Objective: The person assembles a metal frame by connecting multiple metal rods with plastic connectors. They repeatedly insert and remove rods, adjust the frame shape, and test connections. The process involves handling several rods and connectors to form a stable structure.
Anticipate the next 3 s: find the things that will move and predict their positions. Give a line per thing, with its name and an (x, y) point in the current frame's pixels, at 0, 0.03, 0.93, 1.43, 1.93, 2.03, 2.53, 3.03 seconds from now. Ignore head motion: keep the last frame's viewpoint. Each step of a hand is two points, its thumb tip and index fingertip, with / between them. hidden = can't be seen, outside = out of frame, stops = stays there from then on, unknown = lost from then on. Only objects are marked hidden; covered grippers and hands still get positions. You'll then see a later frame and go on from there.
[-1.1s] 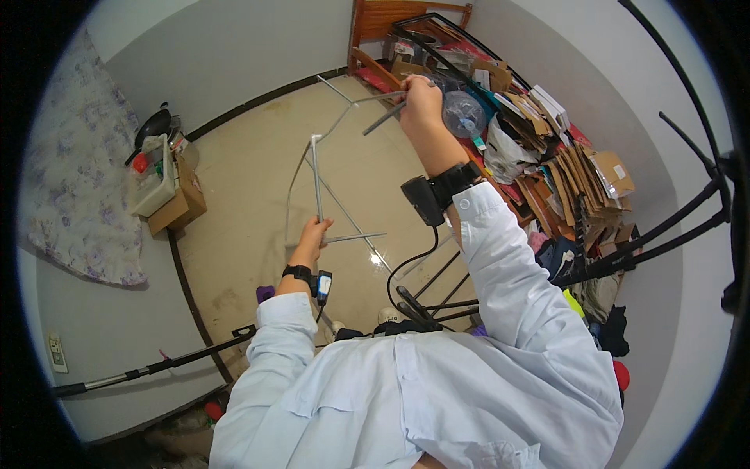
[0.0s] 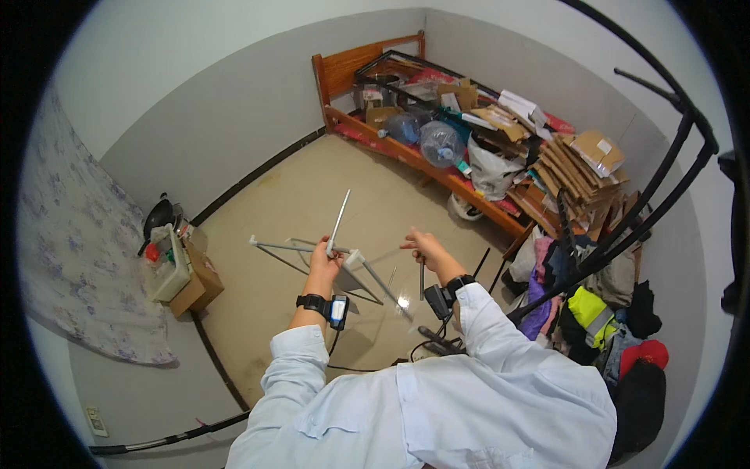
metal rod frame with white plastic connectors: (334, 260) (334, 263) (353, 257) (349, 262) (366, 262) (365, 260) (355, 258) (369, 250)
short gray metal rod: (422, 273) (420, 275) (396, 263) (425, 272) (426, 273) (423, 273) (401, 274) (407, 273)
left hand: (327, 242)/(327, 235) (328, 244)/(328, 238) (321, 262)/(328, 265) (310, 261)/(315, 267) (331, 259)/(334, 265) (333, 258)/(336, 262) (338, 263)/(332, 264) (354, 257)/(349, 251)
right hand: (414, 228)/(408, 236) (403, 236)/(398, 244) (410, 218)/(404, 215) (396, 238)/(395, 242) (410, 232)/(408, 227) (406, 233)/(404, 225) (380, 239)/(377, 226) (392, 234)/(383, 219)

